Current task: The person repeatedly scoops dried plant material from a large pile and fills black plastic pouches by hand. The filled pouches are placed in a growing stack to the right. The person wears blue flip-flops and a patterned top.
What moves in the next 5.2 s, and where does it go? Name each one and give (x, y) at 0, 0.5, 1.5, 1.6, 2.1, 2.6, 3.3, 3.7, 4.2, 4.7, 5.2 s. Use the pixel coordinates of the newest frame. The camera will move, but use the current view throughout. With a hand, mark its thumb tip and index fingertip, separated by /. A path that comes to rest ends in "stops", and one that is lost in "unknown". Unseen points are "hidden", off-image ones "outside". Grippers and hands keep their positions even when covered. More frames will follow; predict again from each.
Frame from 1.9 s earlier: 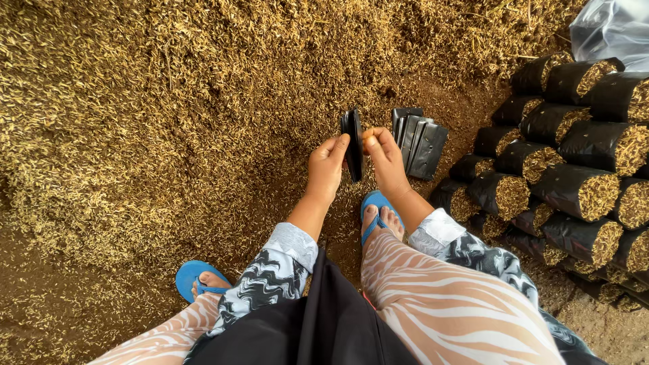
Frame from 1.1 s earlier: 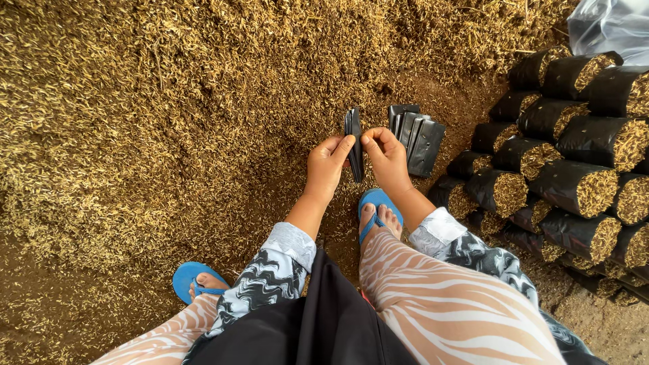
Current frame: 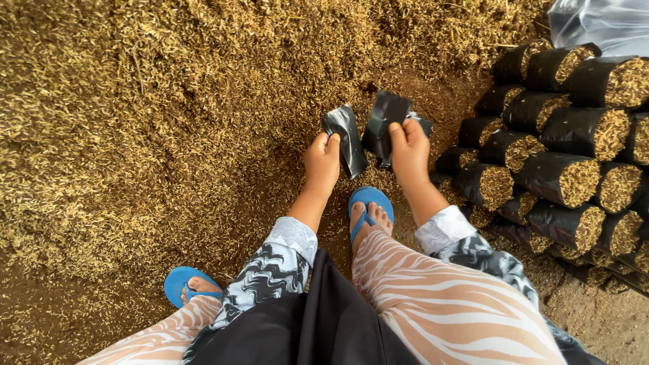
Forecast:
black plastic pouch: (385, 122) (396, 121) (352, 123) (349, 123) (341, 123) (336, 133) (337, 123) (332, 132) (332, 129) (338, 134) (337, 142)
bundle of flat black pouches: (347, 140) (354, 139) (374, 135) stops
left hand: (337, 135)/(334, 151) (379, 125)/(368, 107) (345, 142)/(336, 131) (347, 141)/(338, 133) (342, 146)/(337, 143) (342, 141)/(338, 144) (319, 124)/(319, 129) (320, 127)/(318, 125) (323, 128)/(320, 123) (316, 131)/(315, 137) (329, 146)/(322, 139)
right hand: (393, 124)/(391, 129) (398, 123)/(400, 123) (353, 129)/(351, 129) (352, 129)/(350, 130) (352, 126)/(352, 132) (348, 131)/(348, 134) (351, 132)/(347, 131) (341, 140)/(346, 139) (357, 132)/(351, 126) (359, 135)/(360, 122) (346, 142)/(347, 133)

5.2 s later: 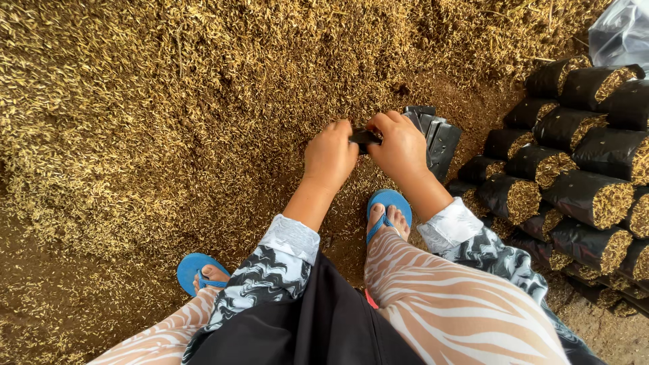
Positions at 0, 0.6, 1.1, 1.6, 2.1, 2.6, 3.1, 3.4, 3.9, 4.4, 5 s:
black plastic pouch: (363, 139) (358, 135) (364, 151) (356, 134) (369, 127) (378, 131) (370, 132) (384, 125) (356, 141) stops
left hand: (354, 142)/(348, 134) (332, 139)/(330, 128) (345, 115)/(331, 131) (327, 127)/(327, 129) (343, 124)/(341, 118) (350, 128)/(350, 122) (340, 124)/(339, 119) (355, 135)/(357, 126) (337, 123)/(326, 127) (335, 128)/(333, 126) (357, 153)/(344, 126)
right hand: (372, 140)/(374, 130) (380, 143)/(385, 127) (378, 138)/(371, 130) (392, 126)/(391, 123) (386, 114)/(378, 121) (390, 116)/(376, 120) (375, 138)/(366, 124) (404, 107)/(388, 108) (350, 172)/(343, 159) (380, 125)/(364, 129) (387, 106)/(336, 124)

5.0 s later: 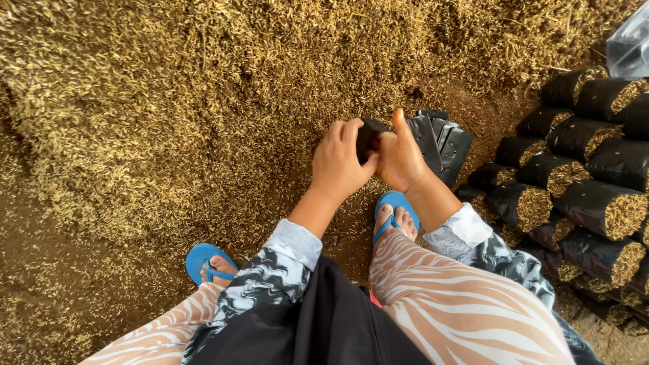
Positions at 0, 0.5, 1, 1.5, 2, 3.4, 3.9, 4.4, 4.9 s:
black plastic pouch: (368, 139) (273, 118) (290, 147) (321, 153) (328, 147) (333, 141) (334, 140) (334, 139) (326, 141)
left hand: (370, 153)/(359, 126) (257, 117)/(250, 116) (277, 142)/(272, 144) (308, 147)/(304, 144) (316, 144)/(311, 137) (321, 141)/(313, 144) (320, 137)/(312, 143) (326, 142)/(311, 147) (318, 143)/(311, 149)
right hand: (403, 108)/(350, 124) (316, 217)/(302, 196) (337, 129)/(326, 104) (353, 124)/(346, 95) (341, 101)/(336, 74) (405, 93)/(402, 82) (343, 108)/(358, 82) (369, 91)/(367, 83) (340, 124)/(342, 111)

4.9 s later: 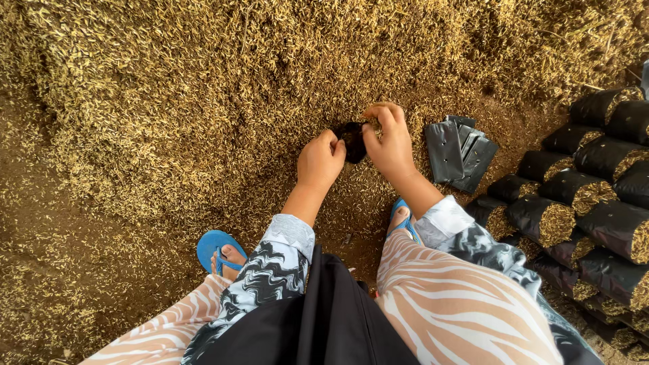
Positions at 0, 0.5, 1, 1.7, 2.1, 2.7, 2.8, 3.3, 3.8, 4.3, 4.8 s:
black plastic pouch: (351, 141) (354, 139) (356, 141) (363, 140) (365, 138) (360, 142) (363, 147) (362, 148) (364, 143) (356, 142) (355, 145)
left hand: (343, 142)/(335, 147) (346, 145)/(335, 150) (345, 143)/(333, 139) (347, 136)/(343, 139) (354, 134)/(351, 136) (349, 141)/(342, 140) (356, 139)/(346, 132) (343, 146)/(335, 147) (352, 133)/(351, 128) (344, 132)/(340, 130) (342, 155)/(329, 163)
right hand: (368, 125)/(371, 113) (360, 71)/(368, 43) (371, 88)/(367, 69) (373, 165)/(354, 138) (373, 170)/(362, 154) (374, 170)/(356, 159) (382, 157)/(375, 142) (380, 152)/(385, 140) (370, 170)/(361, 142) (353, 174)/(351, 147) (389, 134)/(409, 112)

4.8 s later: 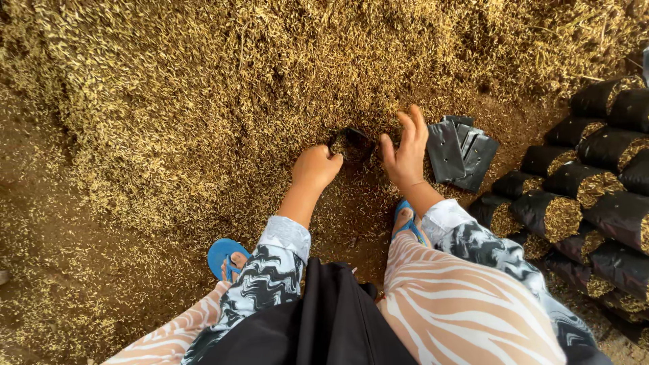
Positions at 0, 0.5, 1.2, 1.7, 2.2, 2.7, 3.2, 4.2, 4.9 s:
left hand: (339, 156)/(327, 164) (344, 160)/(328, 173) (348, 161)/(345, 177) (335, 154)/(326, 166) (356, 167)/(349, 183) (351, 166)/(347, 183) (349, 164)/(345, 181) (340, 160)/(335, 163) (342, 161)/(333, 170)
right hand: (383, 133)/(401, 111) (361, 121)/(361, 105) (357, 131)/(354, 127) (366, 144)/(372, 133) (371, 97)/(373, 93) (458, 63)/(482, 43) (393, 87)/(392, 53) (350, 145)/(346, 135) (365, 174)/(348, 151)

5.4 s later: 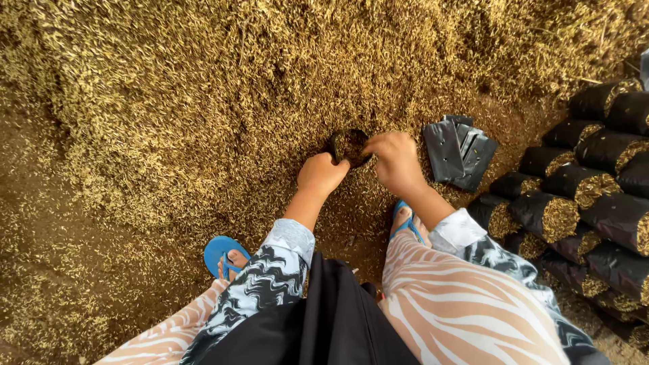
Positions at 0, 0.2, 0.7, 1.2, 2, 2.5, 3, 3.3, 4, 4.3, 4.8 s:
left hand: (344, 162)/(332, 172) (346, 162)/(339, 177) (347, 158)/(335, 171) (338, 149)/(330, 155) (336, 150)/(328, 156) (345, 144)/(335, 155) (339, 145)/(329, 156) (342, 146)/(328, 158) (342, 146)/(329, 154) (339, 144)/(328, 147) (334, 141)/(329, 141)
right hand: (382, 161)/(368, 148) (379, 139)/(393, 113) (371, 126)/(367, 116) (361, 137)/(360, 127) (360, 175)/(344, 147) (358, 147)/(374, 137) (361, 136)/(374, 124) (350, 102)/(340, 73) (378, 123)/(371, 110) (377, 111)/(375, 105) (354, 163)/(351, 137)

